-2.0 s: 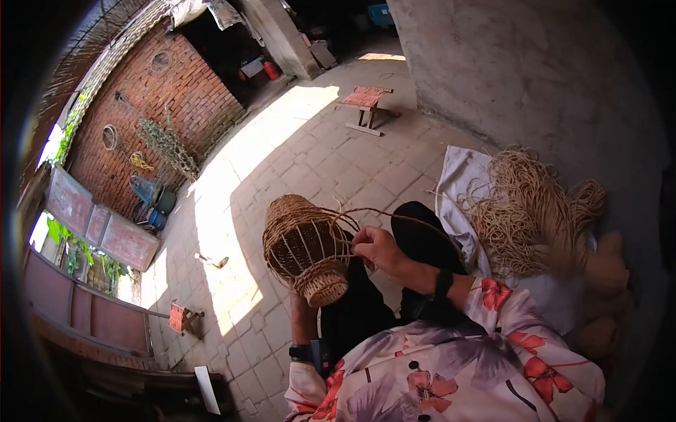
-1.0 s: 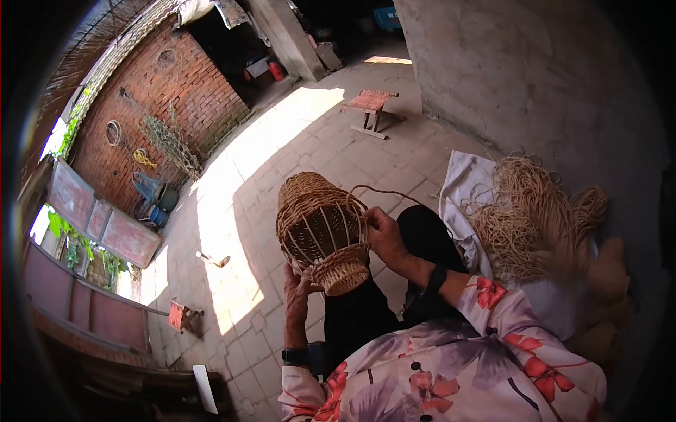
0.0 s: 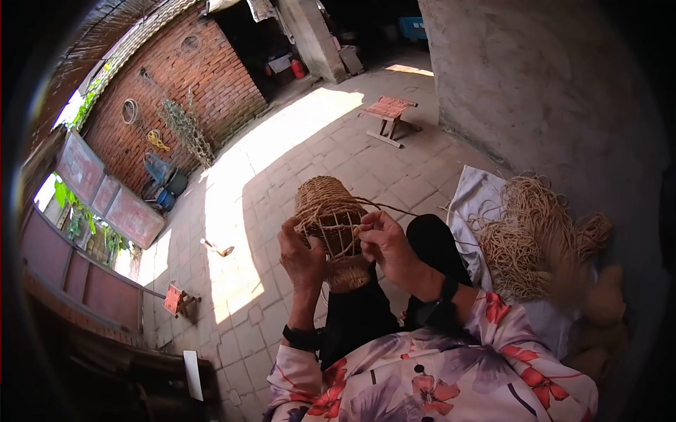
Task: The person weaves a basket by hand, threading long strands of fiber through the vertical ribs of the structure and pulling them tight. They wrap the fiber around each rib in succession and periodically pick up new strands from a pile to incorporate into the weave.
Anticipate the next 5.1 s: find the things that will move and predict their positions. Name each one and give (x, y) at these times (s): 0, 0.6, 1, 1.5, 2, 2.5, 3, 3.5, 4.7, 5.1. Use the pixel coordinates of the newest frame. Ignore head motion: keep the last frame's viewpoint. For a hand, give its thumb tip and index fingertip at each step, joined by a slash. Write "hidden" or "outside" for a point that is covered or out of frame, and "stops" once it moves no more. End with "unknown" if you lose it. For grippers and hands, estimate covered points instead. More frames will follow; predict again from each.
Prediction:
woven vase-shaped basket: (332, 230) (324, 240) (330, 237) (325, 240) (327, 240) (322, 242) (324, 241) (311, 248) (346, 240) (344, 241)
long twisted fiber strand: (351, 226) (407, 253) (356, 262) (417, 258) (389, 270) (375, 278) (376, 287) (392, 237) (406, 252) (388, 236)
left hand: (308, 239)/(298, 222) (290, 250)/(280, 238) (301, 247)/(293, 233) (292, 249)/(286, 239) (298, 250)/(294, 241) (291, 252)/(281, 246) (296, 253)/(285, 248) (283, 258)/(270, 252) (311, 249)/(306, 237) (316, 264)/(313, 245)
right hand: (363, 231)/(366, 222) (483, 225)/(481, 217) (367, 265)/(371, 258) (494, 218)/(494, 221) (358, 243)/(359, 237) (365, 239)/(367, 233) (356, 256)/(359, 254) (429, 228)/(432, 234) (423, 234)/(421, 235) (379, 231)/(383, 222)

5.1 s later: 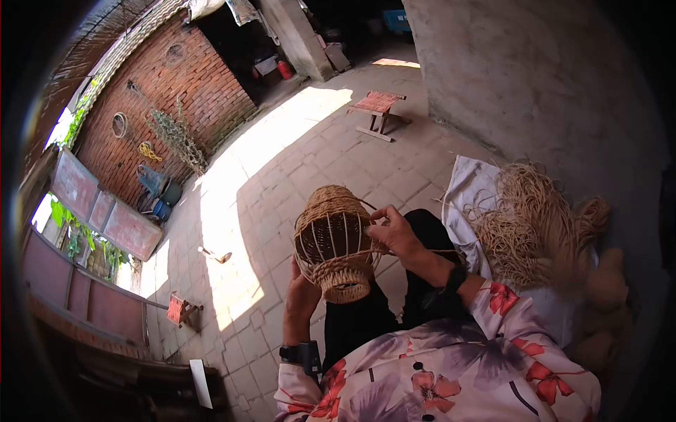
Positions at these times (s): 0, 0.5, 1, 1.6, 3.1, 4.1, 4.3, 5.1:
long twisted fiber strand: (378, 234) (428, 245) (436, 248) (387, 259) (334, 239) (407, 246) (413, 239) (420, 256)
left hand: (308, 267)/(304, 247) (323, 266)/(324, 261) (335, 272)/(344, 271) (357, 283)/(351, 272) (339, 275)/(337, 279) (307, 262)/(308, 267) (292, 265)/(298, 271) (319, 278)/(328, 278)
right hand: (369, 230)/(373, 219) (345, 227)/(355, 208) (361, 246)/(381, 253) (384, 246)/(392, 265) (341, 258)/(340, 244) (459, 228)/(455, 229) (496, 204)/(499, 200) (348, 281)/(345, 273)

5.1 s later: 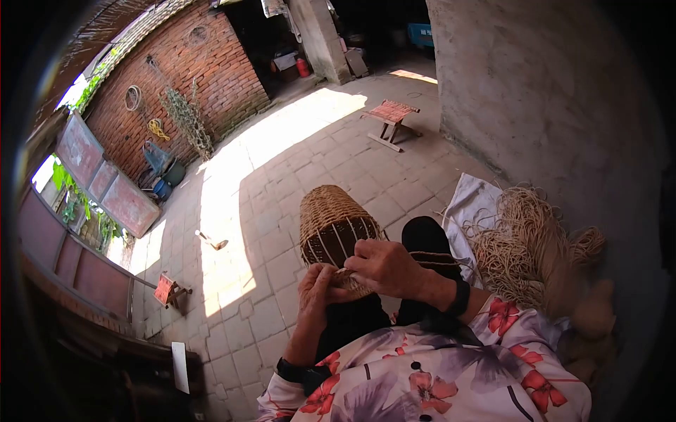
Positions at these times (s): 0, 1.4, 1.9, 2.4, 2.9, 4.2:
woven vase-shaped basket: (338, 238) (358, 238) (354, 236) (357, 239) (357, 240) (388, 256)
long twisted fiber strand: (428, 256) (422, 215) (417, 228) (394, 228) (418, 227) (435, 242)
left hand: (327, 268)/(334, 270) (338, 268)/(344, 274) (334, 268)/(341, 274) (326, 267)/(334, 273) (330, 271)/(337, 277) (361, 273)/(368, 279)
right hand: (357, 273)/(355, 265) (395, 229)/(391, 228) (370, 249)/(371, 235) (399, 234)/(399, 234) (381, 240)/(381, 233) (458, 231)/(461, 227)

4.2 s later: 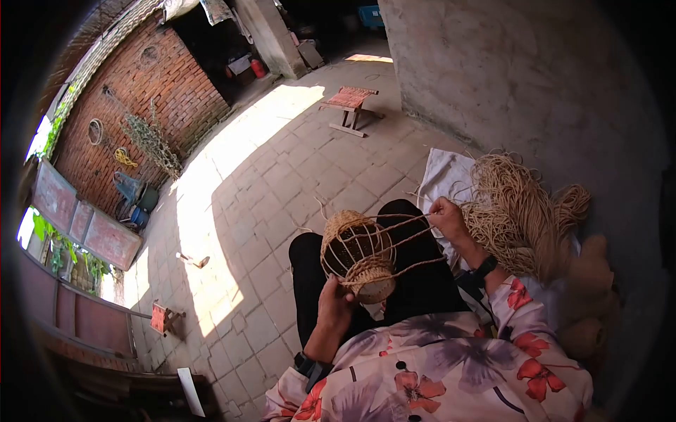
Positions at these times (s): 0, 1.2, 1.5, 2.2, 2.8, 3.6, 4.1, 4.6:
long twisted fiber strand: (407, 230) (419, 264) (426, 262) (399, 196) (394, 282) (388, 249) (420, 250) (391, 260)
left hand: (333, 276)/(341, 280) (340, 257)/(341, 253) (362, 256)/(363, 254) (357, 253)/(354, 247) (345, 263)/(337, 263) (343, 267)/(334, 266) (336, 267)/(333, 263) (361, 252)/(363, 248)
right hand: (430, 215)/(432, 210) (524, 230)/(525, 233) (461, 206)/(460, 207) (362, 234)/(364, 226) (373, 243)/(383, 238) (406, 240)/(412, 246) (487, 213)/(495, 206) (402, 264)/(401, 257)

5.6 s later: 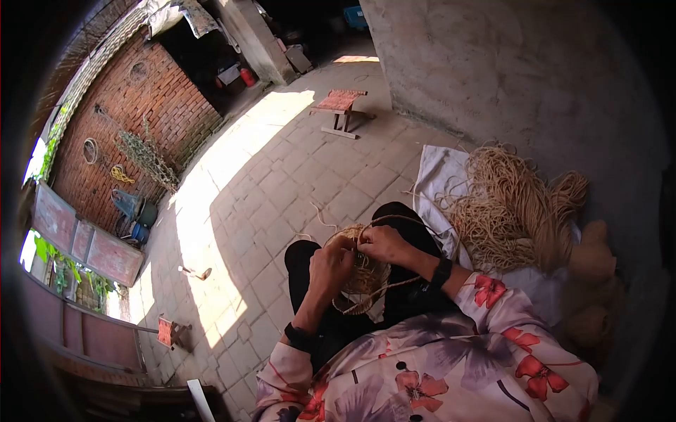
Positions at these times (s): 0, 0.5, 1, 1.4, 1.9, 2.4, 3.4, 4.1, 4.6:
woven vase-shaped basket: (361, 268) (346, 245) (350, 249) (350, 249) (352, 254) (352, 254) (355, 250) stops
long twisted fiber strand: (391, 217) (375, 204) (382, 233) (371, 209) (373, 243) (419, 249) (395, 247) (385, 203) (388, 241)
left hand: (352, 255)/(350, 245) (344, 265)/(342, 256) (352, 270)/(355, 268) (351, 267)/(356, 269) (347, 269)/(352, 276) (347, 269)/(352, 274) (358, 258)/(354, 256) (364, 257)/(360, 255) (361, 263)/(358, 262)
right hand: (360, 247)/(364, 244) (346, 250)/(342, 242) (394, 233)/(392, 234) (361, 230)/(361, 226) (382, 242)/(384, 232) (521, 220)/(527, 226) (407, 237)/(406, 240) (359, 235)/(362, 232) (401, 247)/(403, 245)

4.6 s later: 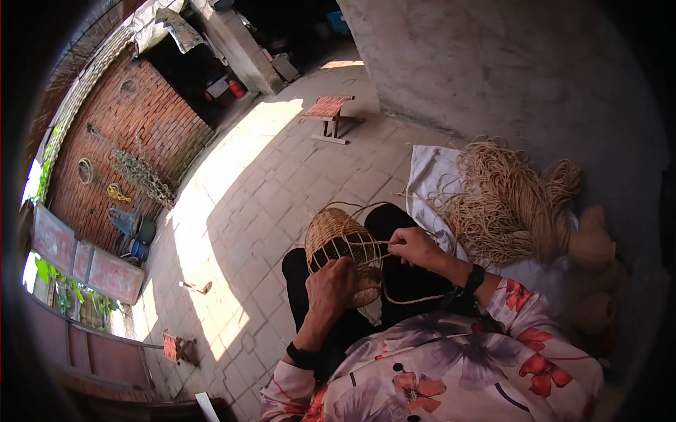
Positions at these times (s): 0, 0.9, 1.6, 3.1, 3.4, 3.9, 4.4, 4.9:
woven vase-shaped basket: (342, 252) (348, 266) (352, 266) (343, 255) (343, 255) (344, 262) (348, 259) (350, 269)
long twisted fiber strand: (378, 245) (354, 249) (414, 257) (377, 251) (377, 221) (373, 216) (374, 231) (376, 207)
left hand: (351, 269)/(349, 268) (344, 283)/(344, 283) (331, 266)/(326, 259) (360, 268)/(358, 267) (359, 262)/(356, 260) (347, 273)/(345, 269) (353, 277)/(354, 277) (345, 284)/(349, 283)
right hand: (392, 250)/(394, 248) (359, 246)/(361, 236) (505, 228)/(508, 234) (388, 233)/(380, 239) (357, 241)/(355, 241) (352, 250)/(349, 238) (386, 234)/(386, 232) (355, 251)/(355, 245)

